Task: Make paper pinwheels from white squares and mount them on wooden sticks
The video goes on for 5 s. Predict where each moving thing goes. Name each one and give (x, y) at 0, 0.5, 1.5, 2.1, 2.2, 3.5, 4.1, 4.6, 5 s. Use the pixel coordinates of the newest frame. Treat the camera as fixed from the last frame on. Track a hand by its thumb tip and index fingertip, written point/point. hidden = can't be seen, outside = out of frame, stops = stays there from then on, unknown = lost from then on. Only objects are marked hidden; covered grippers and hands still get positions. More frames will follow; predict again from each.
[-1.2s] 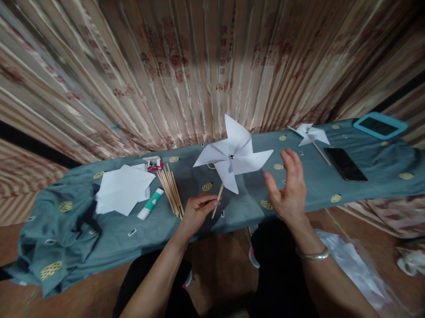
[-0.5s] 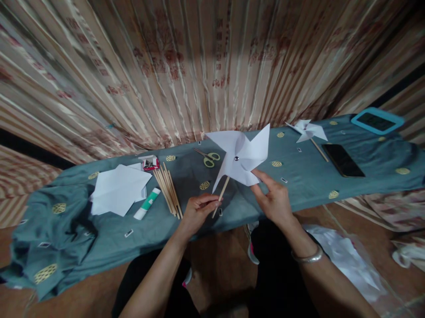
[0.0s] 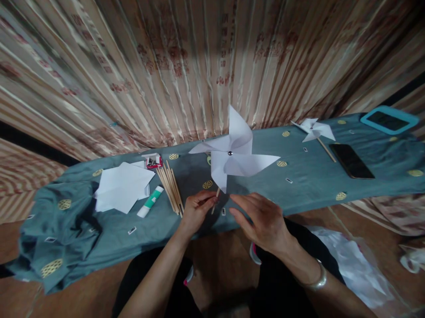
right hand: (233, 211)/(224, 196) (261, 183)/(264, 159) (269, 186)/(280, 157) (245, 190)/(243, 168) (236, 197)/(230, 177) (229, 221)/(213, 207) (247, 191)/(241, 173) (239, 219)/(221, 202) (260, 187)/(260, 162)

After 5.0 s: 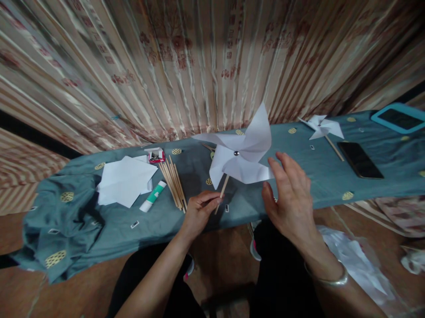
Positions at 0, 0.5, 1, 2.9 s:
large white paper pinwheel: (236, 155) (234, 146) (236, 142) (319, 128)
left hand: (223, 199)/(225, 196) (229, 195)/(230, 192) (238, 189)/(236, 185) (235, 197)/(232, 189)
right hand: (267, 184)/(269, 157) (229, 211)/(226, 210) (234, 198)/(233, 200) (326, 153)/(341, 160)

